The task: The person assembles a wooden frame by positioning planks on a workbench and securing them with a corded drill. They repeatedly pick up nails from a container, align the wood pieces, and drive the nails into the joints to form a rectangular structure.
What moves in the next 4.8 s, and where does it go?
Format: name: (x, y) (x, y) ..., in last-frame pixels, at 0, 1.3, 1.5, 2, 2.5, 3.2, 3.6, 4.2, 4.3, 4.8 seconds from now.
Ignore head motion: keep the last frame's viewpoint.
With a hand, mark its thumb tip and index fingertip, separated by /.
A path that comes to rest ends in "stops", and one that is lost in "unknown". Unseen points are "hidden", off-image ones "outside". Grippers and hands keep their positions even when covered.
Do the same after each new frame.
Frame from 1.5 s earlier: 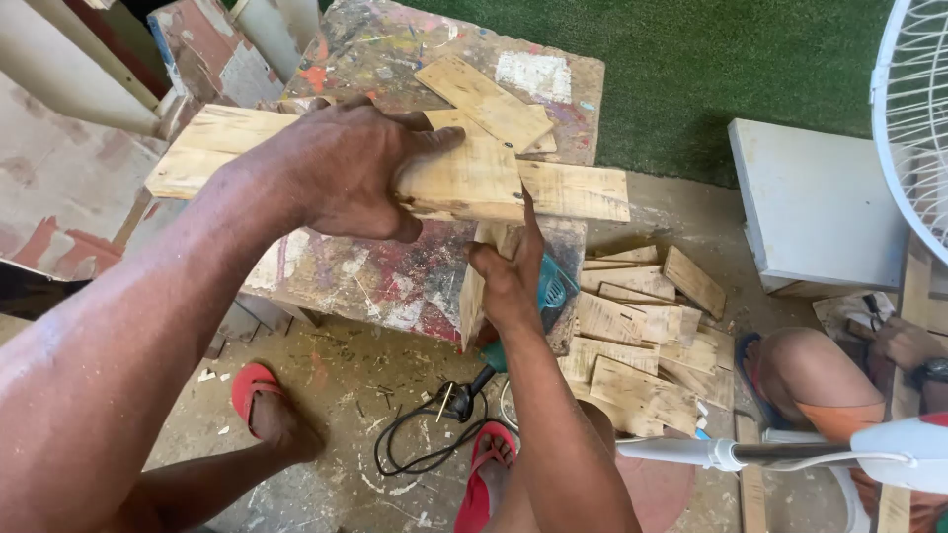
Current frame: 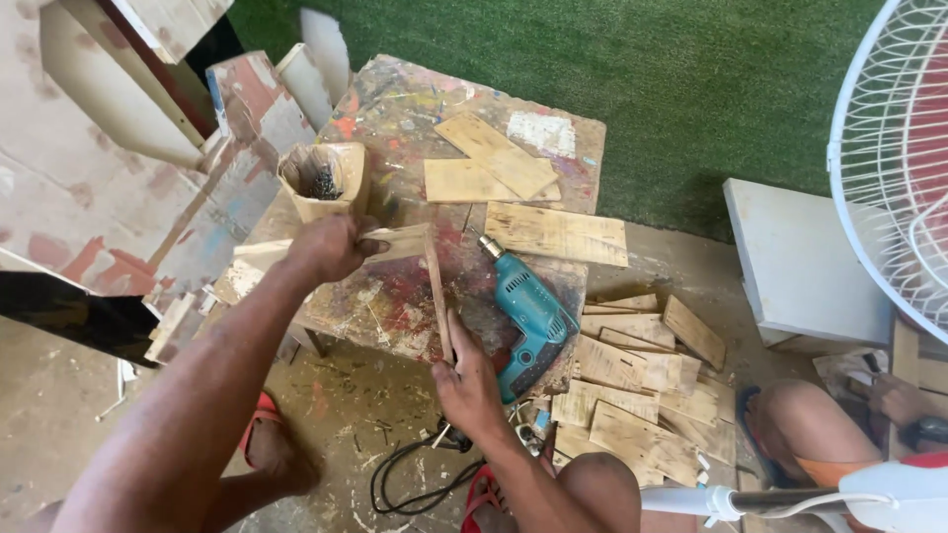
L-shaped wooden frame: (428, 246) (425, 253) (421, 254) (422, 257) (427, 253) (374, 222) (360, 231) (437, 230) (442, 228) (460, 218)
teal corded drill: (530, 311) (530, 311) (530, 311) (530, 311) (530, 311) (530, 311) (526, 305) (526, 298) stops
left hand: (380, 253)/(377, 242) (388, 253)/(383, 234) (372, 224)/(365, 216) (304, 251)/(280, 261) (285, 246)/(235, 214) (358, 299)/(361, 297) (292, 292)/(296, 259) (353, 240)/(364, 222) (362, 237)/(370, 219) (442, 213)/(445, 200)
right hand: (440, 367)/(448, 305) (427, 363)/(447, 315) (439, 329)/(460, 303) (413, 371)/(449, 321) (451, 371)/(466, 311) (446, 366)/(449, 327) (537, 319)/(548, 294) (518, 326)/(537, 296) (519, 321)/(536, 295) (528, 315)/(544, 291)

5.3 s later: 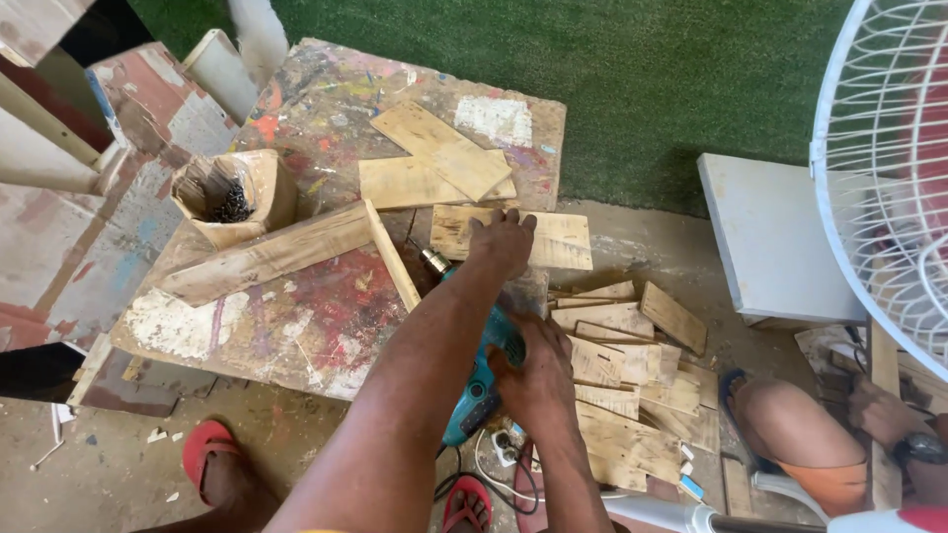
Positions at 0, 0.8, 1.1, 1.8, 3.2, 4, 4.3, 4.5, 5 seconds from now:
L-shaped wooden frame: (378, 234) (374, 233) (407, 300) (375, 249) (370, 254) (399, 260) (388, 261) (391, 257) (389, 266)
long wooden plank: (541, 240) (532, 144) (359, 232) (192, 388) (233, 297) (129, 357) (102, 385) (100, 372) (237, 348)
left hand: (522, 264)/(525, 231) (545, 219)/(512, 103) (392, 267)/(301, 166) (151, 359)/(205, 371) (119, 203)/(128, 212) (9, 443)/(31, 446) outside/(19, 489) (25, 472)/(43, 476) (296, 451)/(265, 383)
right hand: (488, 349)/(507, 314) (425, 381)/(441, 326) (431, 359)/(435, 340) (436, 362)/(445, 329) (414, 377)/(429, 335) (442, 364)/(457, 324) (439, 372)/(456, 324) (428, 376)/(448, 327) (422, 395)/(439, 337)

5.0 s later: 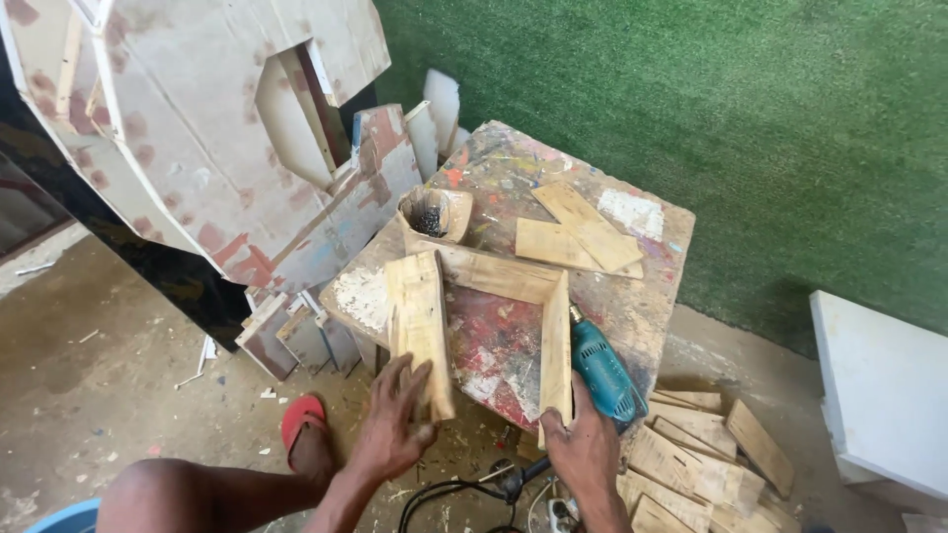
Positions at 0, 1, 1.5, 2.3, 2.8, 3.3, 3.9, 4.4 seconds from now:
L-shaped wooden frame: (554, 301) (554, 300) (557, 301) (521, 281) (501, 322) (529, 313) (528, 278) (514, 262)
long wooden plank: (419, 329) (407, 333) (400, 297) (491, 251) (470, 311) (431, 364) (427, 383) (434, 368)
left hand: (436, 425)/(428, 363) (427, 289)/(395, 235) (429, 229)/(439, 198) (565, 183)/(543, 164) (550, 308)/(580, 258) (510, 473)/(561, 415) (505, 462)/(554, 418) (497, 423)/(540, 392)
right hand: (551, 413)/(574, 370) (548, 413)/(559, 386) (540, 413)/(554, 387) (453, 398)/(455, 387) (530, 342)/(549, 326) (506, 349)/(525, 310) (555, 385)/(539, 371) (564, 381)/(553, 343)

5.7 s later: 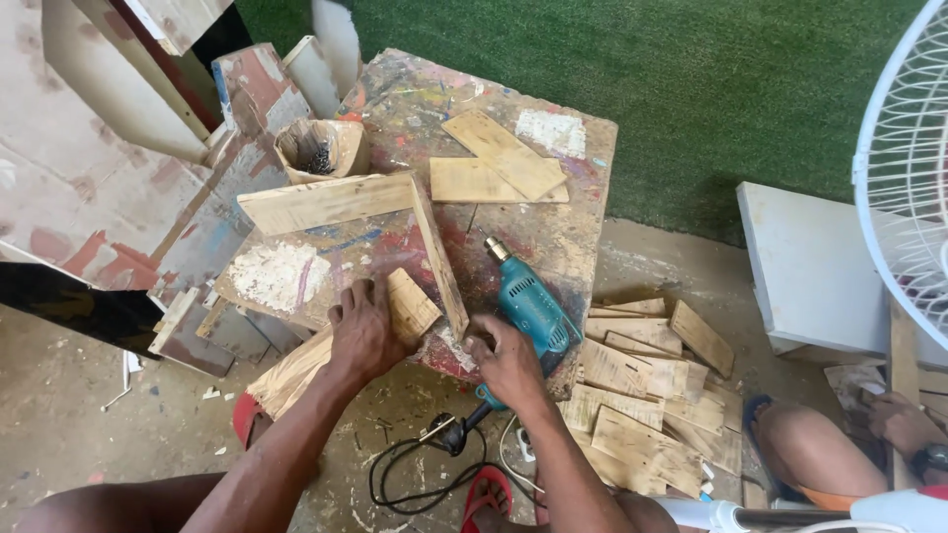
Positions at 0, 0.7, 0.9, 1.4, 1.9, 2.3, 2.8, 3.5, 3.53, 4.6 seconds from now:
long wooden plank: (314, 360) (327, 347) (334, 352) (340, 359) (342, 357) (348, 366) (359, 365) (353, 361) (352, 361) (327, 355)
left hand: (424, 344)/(381, 275) (424, 344)/(436, 330) (435, 339)/(445, 316) (441, 341)/(455, 315) (430, 335)/(471, 302) (425, 343)/(465, 305) (428, 351)/(444, 280) (442, 340)/(441, 335) (442, 339)/(442, 334) (447, 308)/(469, 295)
right hand: (473, 343)/(467, 333) (471, 343)/(469, 322) (471, 350)/(468, 321) (462, 341)/(461, 336) (486, 354)/(465, 336) (498, 346)/(474, 314) (477, 346)/(469, 339) (479, 328)/(467, 317) (478, 328)/(466, 317) (466, 323)/(468, 318)

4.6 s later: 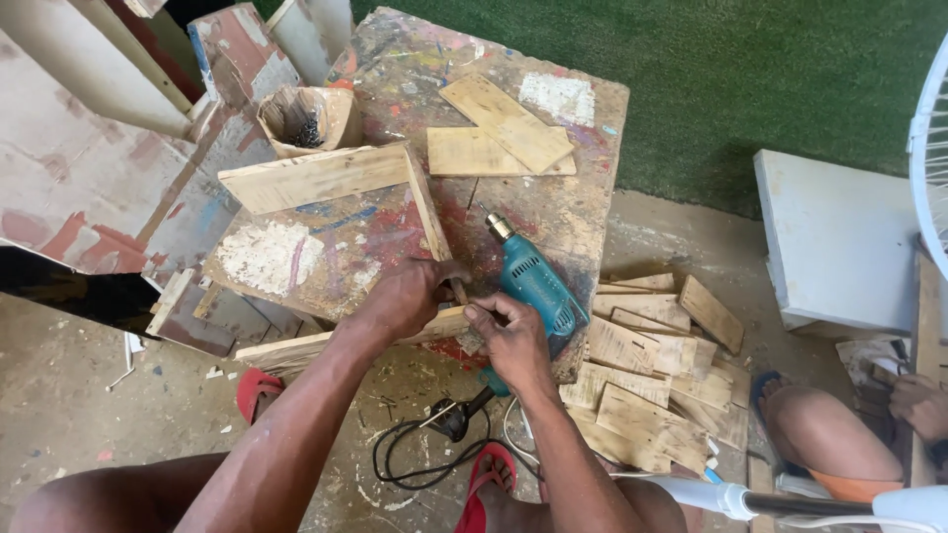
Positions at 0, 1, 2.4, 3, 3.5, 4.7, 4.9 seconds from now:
long wooden plank: (318, 346) (315, 360) (314, 364) (311, 366) (309, 369) (388, 338) (358, 353)
left hand: (445, 294)/(468, 280) (448, 294)/(463, 275) (443, 296)/(464, 285) (441, 297)/(466, 273) (439, 331)/(462, 277) (445, 278)/(446, 253) (303, 115)/(320, 125)

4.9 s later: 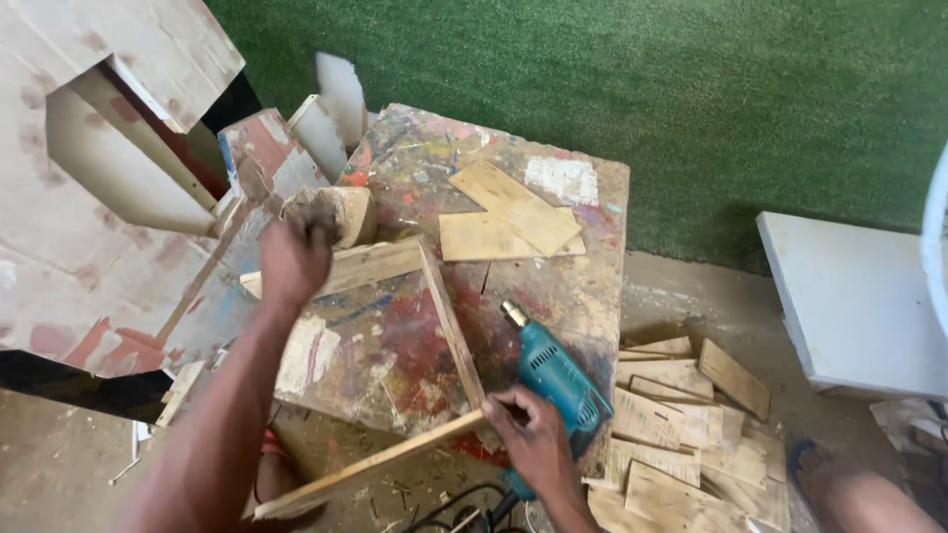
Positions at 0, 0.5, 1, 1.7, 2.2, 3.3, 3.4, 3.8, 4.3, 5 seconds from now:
L-shaped wooden frame: (432, 275) (432, 275) (432, 275) (432, 275) (432, 275) (432, 275) (432, 275) (434, 276) (429, 268) (428, 256)
long wooden plank: (373, 463) (412, 449) (395, 460) (396, 450) (395, 449) (372, 476) (373, 474) (350, 479) (362, 445) (347, 395)
plastic container of nails: (344, 215) (344, 215) (344, 215) (325, 223) (325, 214) (323, 323) stops
left hand: (321, 223)/(337, 229) (334, 232)/(333, 231) (320, 227)/(330, 205) (284, 214)/(277, 190) (285, 196)/(284, 204) (279, 316)/(287, 368) (286, 330)/(255, 332) (484, 394)/(454, 412) (478, 373)/(456, 404) (488, 358)/(449, 388)
right hand: (487, 402)/(483, 410) (486, 401)/(488, 411) (490, 405)/(489, 408) (482, 401)/(482, 406) (480, 400)/(480, 408) (485, 410)/(481, 415) (485, 408)/(481, 416) (486, 404)/(478, 407) (488, 433)/(486, 424) (472, 400)/(475, 396)

